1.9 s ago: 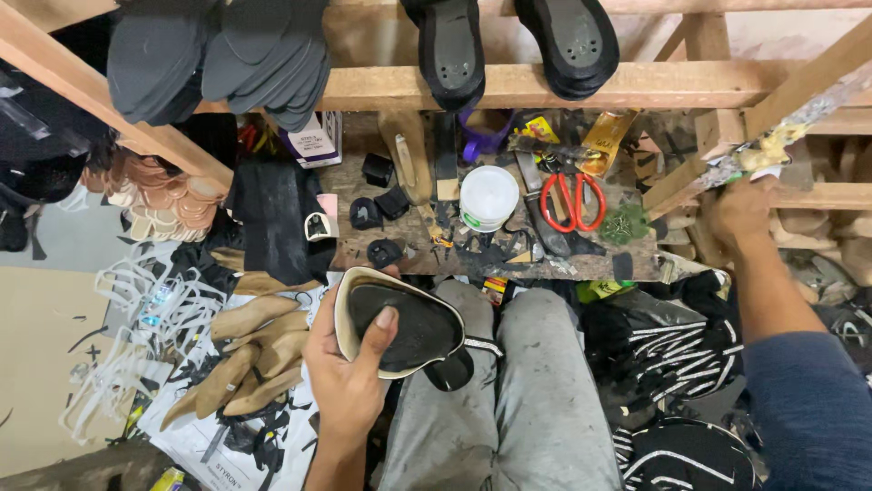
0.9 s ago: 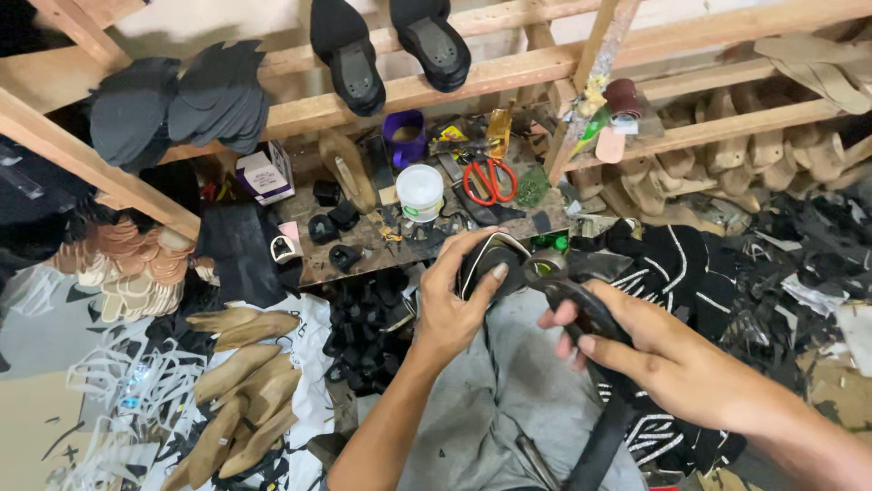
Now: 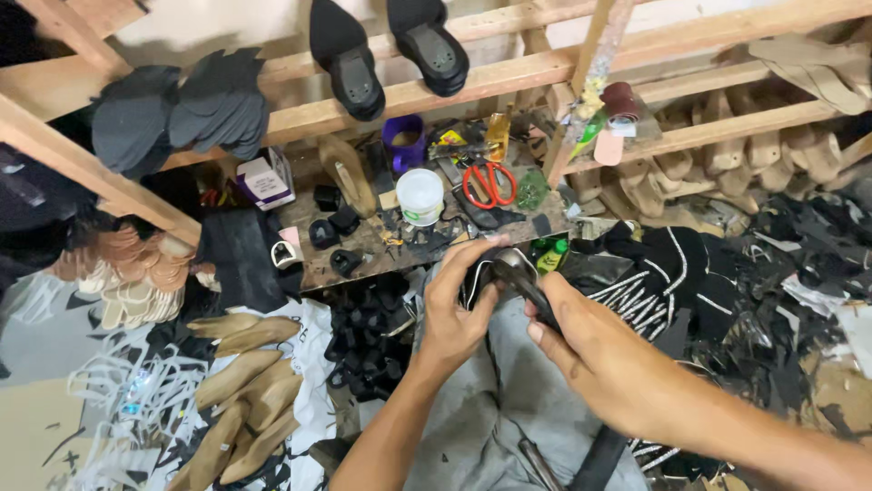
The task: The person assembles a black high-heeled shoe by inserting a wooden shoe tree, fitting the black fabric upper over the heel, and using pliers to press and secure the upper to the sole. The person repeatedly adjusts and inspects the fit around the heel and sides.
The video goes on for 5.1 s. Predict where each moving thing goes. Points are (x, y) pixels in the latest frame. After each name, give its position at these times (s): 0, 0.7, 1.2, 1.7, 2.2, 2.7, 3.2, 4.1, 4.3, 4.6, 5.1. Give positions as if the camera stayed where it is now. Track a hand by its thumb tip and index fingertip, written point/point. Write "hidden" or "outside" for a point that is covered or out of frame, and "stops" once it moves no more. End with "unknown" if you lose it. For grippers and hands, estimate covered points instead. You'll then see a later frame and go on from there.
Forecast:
black shoe on wooden last: (488, 280) (488, 261) (482, 290) (510, 337) (502, 346) (502, 356) (481, 340) (519, 400) (513, 414) (521, 415) (492, 358)
black metal pliers: (529, 291) (514, 276) (516, 296) (550, 299) (519, 291) (510, 314) hidden hidden hidden hidden (512, 479)
left hand: (497, 286)/(496, 240) (494, 269)/(491, 217) (482, 260)/(505, 237) (501, 273)/(491, 222) (508, 308)/(506, 276) (501, 306)/(498, 272) (426, 306)/(438, 247) (477, 399)/(479, 372) (462, 400)/(469, 396) (463, 389)/(469, 403) (468, 366)/(474, 314)
right hand: (523, 324)/(531, 296) (512, 316)/(520, 297) (515, 325)/(520, 304) (542, 320)/(540, 315) (526, 311)/(529, 307) (514, 330)/(520, 325) (583, 356)/(556, 332) (558, 351)/(547, 348) (552, 371)/(550, 369) (556, 367)/(548, 365) (534, 379)/(525, 371)

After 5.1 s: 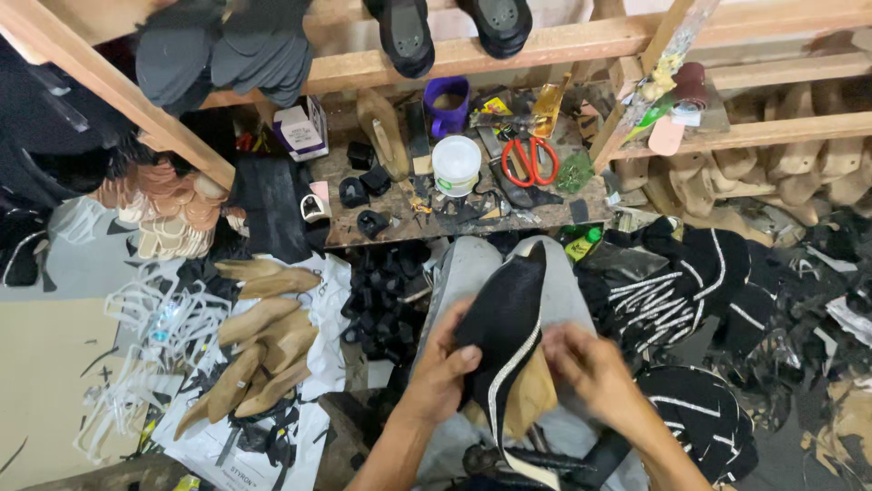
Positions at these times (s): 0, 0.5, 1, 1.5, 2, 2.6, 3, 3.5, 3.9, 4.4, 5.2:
black shoe on wooden last: (507, 341) (524, 260) (512, 268) (511, 266) (519, 267) (497, 287) (500, 291) (511, 283) (512, 292) (488, 338) (499, 404)
black metal pliers: (511, 466) (538, 404) (581, 293) (570, 271) (577, 291) (520, 359) (503, 357) (497, 341) (500, 461) stops
left hand: (482, 348)/(495, 294) (546, 282)/(529, 227) (534, 265)/(537, 233) (539, 250)/(539, 228) (554, 272)/(555, 220) (471, 307)/(448, 280) (468, 332)/(465, 301) (479, 304)/(481, 280) (485, 305)/(482, 278) (477, 317)/(468, 283) (523, 415)/(483, 334)
right hand: (546, 367)/(538, 358) (521, 406)/(526, 400) (568, 310)/(564, 299) (557, 296)/(566, 276) (562, 307)/(566, 308) (511, 373)/(514, 359) (500, 379)/(512, 364) (496, 364)/(506, 349) (529, 353)/(537, 295) (518, 363)/(520, 285) (535, 382)/(509, 357)

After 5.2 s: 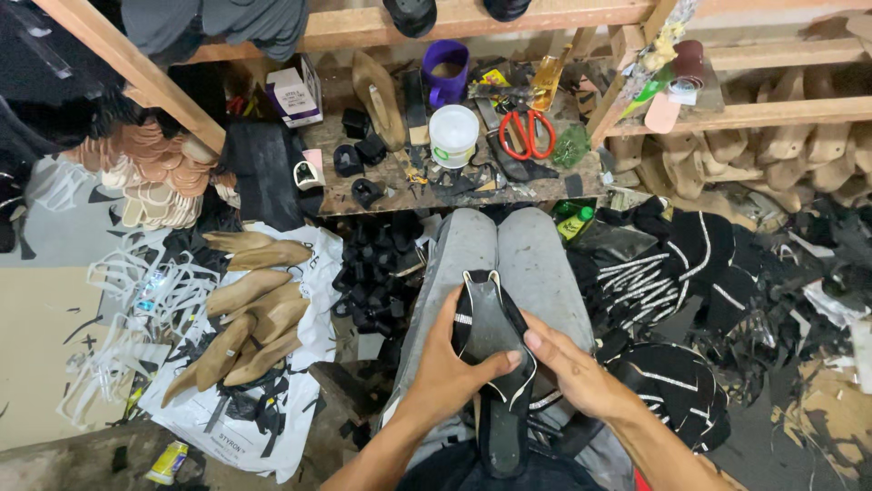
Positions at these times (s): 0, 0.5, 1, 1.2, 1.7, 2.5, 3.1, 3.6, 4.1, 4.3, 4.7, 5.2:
black shoe on wooden last: (493, 352) (486, 351) (477, 348) (475, 352) (489, 289) (483, 251) (490, 246) (507, 246) (483, 227) (497, 255) (499, 253) (495, 241)
black metal pliers: (492, 409) (492, 409) (492, 409) (492, 409) (492, 409) (492, 409) (492, 409) (492, 409) (481, 409) (527, 340) (537, 281) (542, 268)
left hand: (517, 358)/(480, 284) (506, 351)/(473, 286) (493, 349)/(462, 287) (488, 351)/(456, 289) (393, 286)/(431, 251) (460, 243)/(432, 217) (464, 257)/(387, 231) (484, 256)/(455, 204) (479, 259)/(474, 213) (488, 276)/(498, 227) (493, 274)/(506, 223) (510, 255)/(507, 213)
right hand: (529, 332)/(503, 311) (521, 337)/(503, 309) (508, 352)/(503, 309) (495, 371)/(505, 311) (585, 320)/(585, 295) (516, 301)/(527, 239) (521, 261)/(518, 227) (533, 252)/(530, 207) (488, 437)/(489, 414) (528, 373)/(536, 357) (557, 318)/(548, 289) (565, 297)/(556, 275)

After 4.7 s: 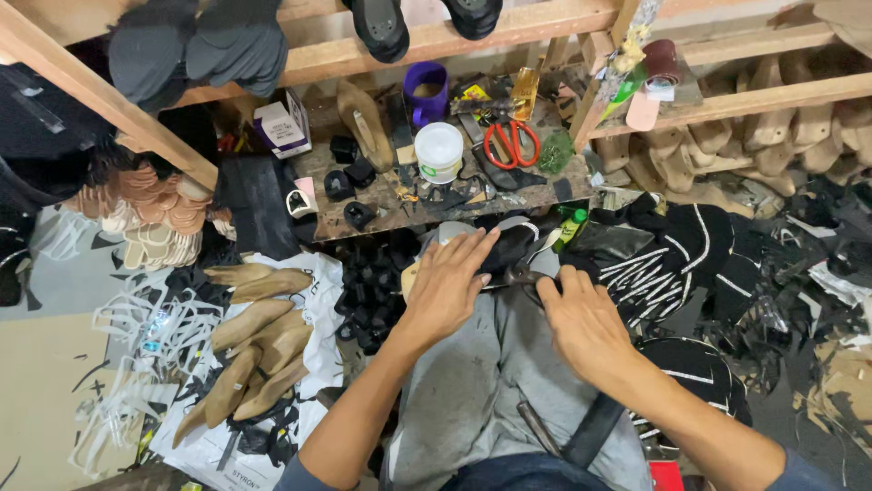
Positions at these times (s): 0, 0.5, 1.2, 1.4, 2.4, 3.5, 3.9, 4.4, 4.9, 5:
black shoe on wooden last: (493, 256) (488, 245) (495, 237) (500, 234) (488, 238) (512, 249) (503, 250) (501, 247) (497, 260) (485, 261)
black metal pliers: (534, 281) (538, 270) (553, 262) (551, 267) (520, 410) (504, 411) stops
black-handled cobbler's hammer: (591, 434) (591, 434) (591, 434) (591, 434) (591, 434) (622, 304) (566, 294) (544, 300) (580, 423) (587, 434)
left hand: (490, 278)/(497, 226) (505, 257)/(498, 216) (518, 242)/(514, 207) (520, 242)/(520, 204) (537, 234)/(533, 209) (504, 277)/(523, 231) (504, 277)/(513, 230) (476, 282)/(483, 221) (530, 282)/(521, 229) (546, 273)/(539, 232)
right hand: (559, 316)/(546, 289) (564, 295)/(554, 273) (565, 285)/(563, 266) (579, 288)/(566, 265) (555, 412)/(544, 381) (584, 276)/(581, 286) (548, 289)/(554, 291) (532, 297)/(542, 288) (590, 418)/(590, 387) (586, 414)/(594, 398)

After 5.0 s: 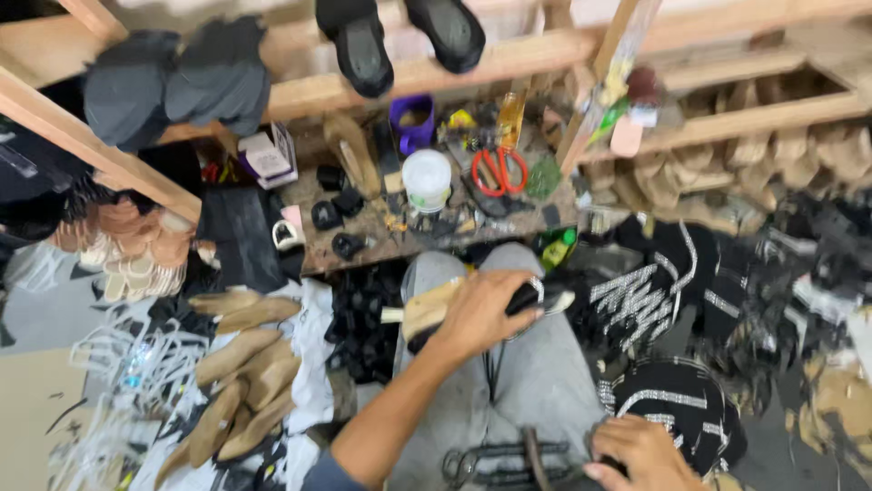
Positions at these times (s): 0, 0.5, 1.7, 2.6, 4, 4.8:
black shoe on wooden last: (477, 306) (521, 299) (419, 240) (525, 257) (523, 281) (502, 301)
black metal pliers: (496, 466) (496, 466) (470, 450) (570, 219) (591, 253) (577, 296)
black-handled cobbler's hammer: (586, 472) hidden hidden (632, 437) stops
left hand: (540, 318)/(530, 275) (444, 230)/(494, 203) (394, 201)/(391, 189) (515, 242)/(512, 207) (529, 290)/(522, 248) (529, 287)/(529, 248)
right hand: (584, 458)/(592, 440) (554, 387)/(559, 326) (478, 437)/(466, 423) (541, 241)/(559, 227) (549, 261)/(564, 244) (601, 328)/(592, 302)

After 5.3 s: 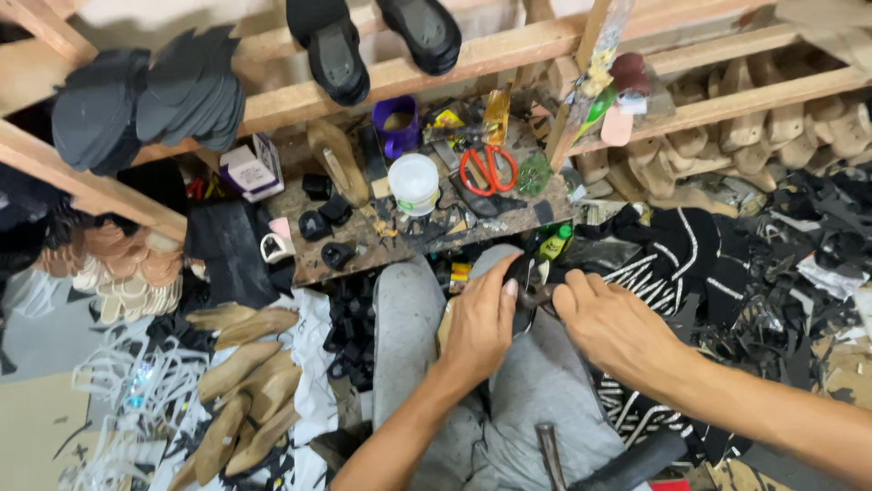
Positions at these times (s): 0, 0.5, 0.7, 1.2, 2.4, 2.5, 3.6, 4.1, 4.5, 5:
black shoe on wooden last: (504, 303) (509, 296) (518, 305) (518, 308) (504, 323) (505, 328) (496, 336) (490, 337) (474, 345) (461, 263)
black metal pliers: (548, 299) (550, 286) (551, 288) (556, 285) (557, 297) (552, 356) (498, 446) (498, 446) (510, 461) (505, 470)
black-handled cobbler's hammer: (629, 466) (629, 466) (629, 466) (629, 466) (629, 466) (629, 466) (550, 233) (529, 245) (625, 421) (625, 421)
left hand: (512, 283)/(512, 254) (515, 279)/(517, 251) (515, 279)/(519, 251) (514, 277)/(520, 256) (526, 273)/(540, 267) (523, 273)/(536, 262) (482, 255)/(503, 246) (463, 247)/(482, 246) (476, 308)/(479, 279) (457, 248)/(441, 213)
right hand: (575, 318)/(574, 302) (586, 314)/(582, 297) (571, 317)/(575, 297) (562, 313)/(578, 298) (554, 325)/(555, 302) (547, 365)/(529, 358) (494, 270)/(490, 250) (484, 277)/(472, 261) (556, 452)/(532, 436) (483, 468)/(485, 445)

